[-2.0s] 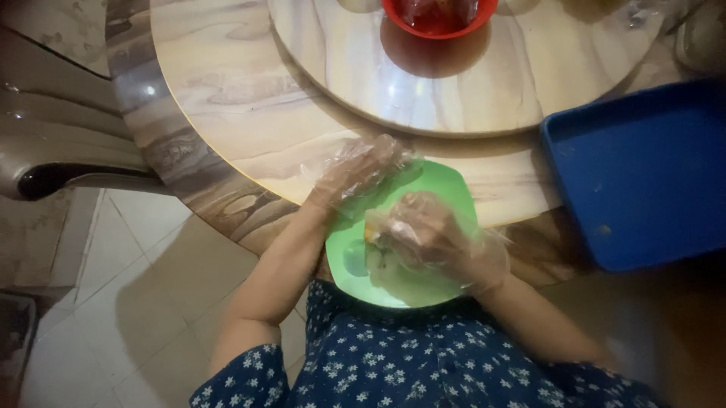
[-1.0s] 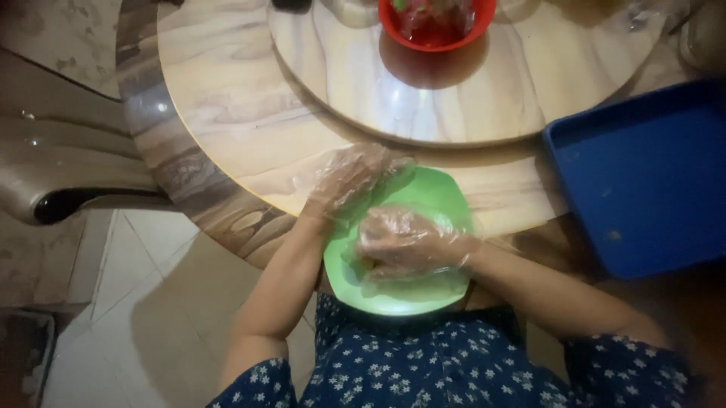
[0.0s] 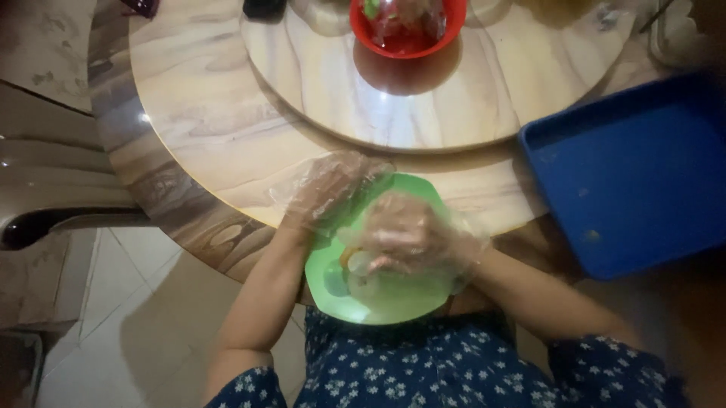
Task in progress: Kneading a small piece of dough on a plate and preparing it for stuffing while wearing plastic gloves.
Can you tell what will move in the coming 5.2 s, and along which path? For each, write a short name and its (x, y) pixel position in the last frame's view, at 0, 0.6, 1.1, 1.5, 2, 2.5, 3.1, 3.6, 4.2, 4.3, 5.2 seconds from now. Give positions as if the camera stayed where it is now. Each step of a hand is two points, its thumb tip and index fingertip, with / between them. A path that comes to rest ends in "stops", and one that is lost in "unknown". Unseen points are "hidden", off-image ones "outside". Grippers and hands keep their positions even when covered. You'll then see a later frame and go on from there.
yellow-brown dough ball: (356, 258) (356, 251) (357, 245) (357, 241) (363, 231) (358, 242) (357, 239) (365, 244) hidden hidden hidden
left hand: (366, 178)/(364, 175) (369, 169)/(365, 174) (374, 178)/(371, 179) (372, 177)/(366, 176) (374, 176)/(364, 174) (378, 175)/(366, 173) (378, 176)/(359, 181) (373, 168)/(363, 171) (380, 174)/(364, 172) (381, 176)/(365, 173) (373, 174)/(361, 181)
right hand: (364, 276)/(358, 249) (350, 277)/(341, 255) (350, 254)/(344, 248) (351, 233)/(341, 228) (342, 241)/(328, 208) (345, 234)/(344, 228) (362, 280)/(336, 227) (345, 260)/(356, 240) (353, 281)/(336, 248) (351, 281)/(331, 247) (347, 265)/(355, 250)

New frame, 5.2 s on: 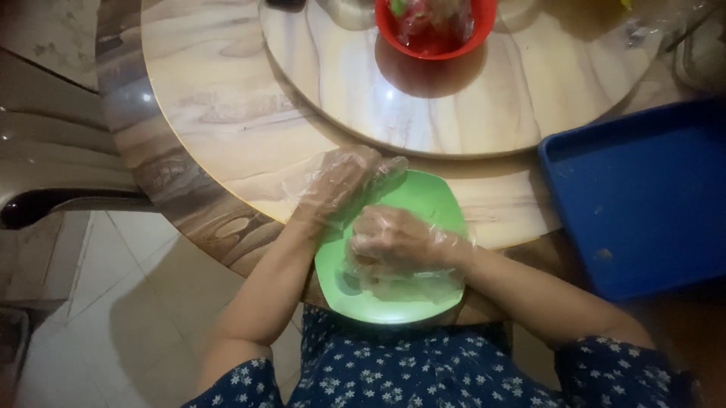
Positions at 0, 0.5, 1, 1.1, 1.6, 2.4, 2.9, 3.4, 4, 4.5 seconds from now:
right hand: (353, 267)/(362, 252) (365, 245)/(342, 237) (377, 264)/(379, 255) (374, 259)/(382, 254) (378, 255)/(373, 251) (361, 269)/(362, 256) (379, 233)/(361, 211) (355, 251)/(356, 250) (373, 291)/(362, 243) (379, 259)/(384, 256)

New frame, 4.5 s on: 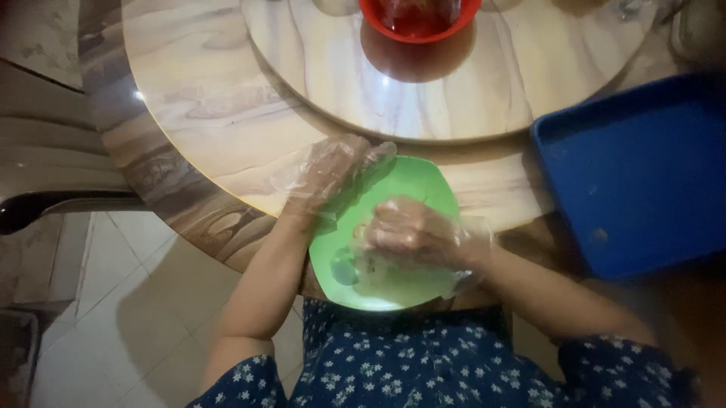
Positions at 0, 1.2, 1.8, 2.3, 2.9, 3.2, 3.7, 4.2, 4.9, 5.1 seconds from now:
yellow-brown dough ball: (368, 235) (388, 247) (378, 240) (359, 253) (349, 252) (352, 248) (358, 238) (364, 248) (360, 242) (359, 240)
left hand: (384, 166)/(362, 167) (371, 172)/(362, 168) (352, 160)/(350, 167) (377, 154)/(358, 163) (380, 149)/(358, 176) (379, 155)/(362, 175) (379, 163)/(367, 168) (373, 163)/(363, 168) (372, 155)/(366, 161) (364, 157)/(361, 163)
right hand: (369, 249)/(376, 246) (379, 243)/(357, 243) (364, 231)/(347, 221) (369, 246)/(353, 233) (345, 257)/(351, 248) (350, 233)/(351, 215) (362, 245)/(346, 209) (351, 243)/(364, 237) (345, 227)/(356, 233) (365, 235)/(341, 225)

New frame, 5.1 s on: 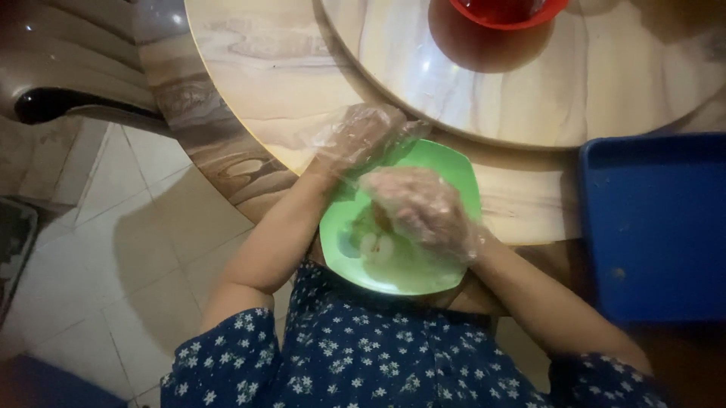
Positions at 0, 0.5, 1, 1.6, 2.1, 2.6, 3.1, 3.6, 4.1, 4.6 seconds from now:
yellow-brown dough ball: (386, 216) (386, 200) (395, 219) (397, 206) (396, 223) (386, 219) (380, 226) (380, 218) (380, 208) (379, 201)
left hand: (408, 134)/(402, 139) (404, 133)/(404, 140) (423, 129)/(393, 144) (414, 132)/(401, 141) (413, 132)/(402, 141) (414, 133)/(399, 141) (410, 134)/(396, 141) (413, 138)/(398, 142) (417, 145)/(401, 146) (413, 144)/(397, 144)
right hand: (394, 214)/(370, 198) (377, 219)/(389, 218) (386, 219)/(384, 210) (368, 233)/(366, 218) (401, 205)/(396, 193) (385, 202)/(409, 229) (363, 245)/(363, 221) (378, 192)/(385, 199) (380, 231)/(366, 189) (369, 214)/(382, 214)

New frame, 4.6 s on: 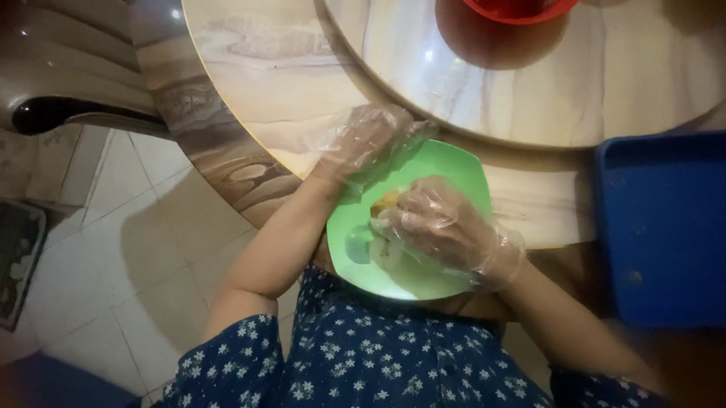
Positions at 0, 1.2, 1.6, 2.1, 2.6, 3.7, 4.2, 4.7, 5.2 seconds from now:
yellow-brown dough ball: (386, 209) hidden hidden (395, 213) (393, 218) (389, 230) (382, 238) (394, 227) (398, 216)
left hand: (420, 147)/(404, 146) (426, 128)/(396, 147) (431, 133)/(402, 147) (433, 145)/(404, 151) (426, 145)/(403, 150) (419, 136)/(405, 137) (423, 131)/(406, 145) (417, 136)/(401, 152) (420, 138)/(403, 148)
right hand: (376, 223)/(390, 222) (374, 227)/(371, 216) (389, 218)/(383, 206) (389, 226)/(419, 228) (376, 225)/(397, 234) (386, 248)/(377, 219) (384, 226)/(386, 205) (403, 228)/(406, 240) (393, 227)/(402, 230)

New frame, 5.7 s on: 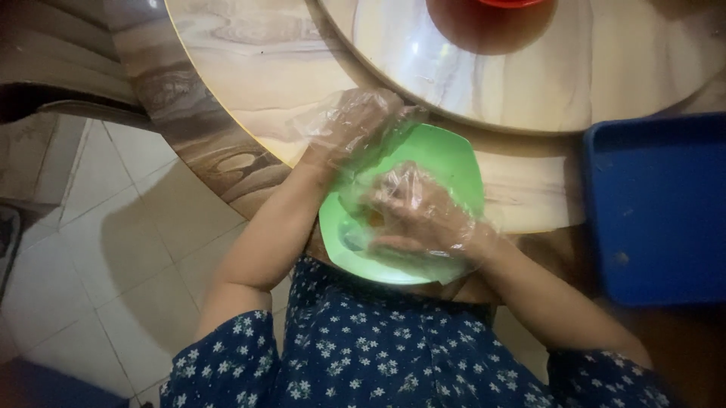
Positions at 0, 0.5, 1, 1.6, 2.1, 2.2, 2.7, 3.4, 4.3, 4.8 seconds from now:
yellow-brown dough ball: (377, 215) (378, 214) (430, 247) (430, 247) (430, 247) (430, 247) (391, 208) (393, 209) (419, 213) (432, 232)
left hand: (407, 121)/(391, 124) (411, 119)/(386, 121) (378, 144)/(370, 159) (495, 211)/(499, 203) (471, 272)/(475, 264) (442, 296)/(443, 277) (382, 178)/(368, 148) (394, 196)/(380, 178) (430, 188)/(415, 192) (457, 226)/(453, 179)
right hand: (365, 247)/(364, 197) (362, 228)/(363, 195) (593, 159)/(554, 69) (570, 138)/(534, 45) (466, 225)/(454, 130) (405, 231)/(401, 156) (379, 227)/(379, 215) (401, 191)/(395, 175) (463, 115)/(430, 130) (478, 129)/(441, 130)

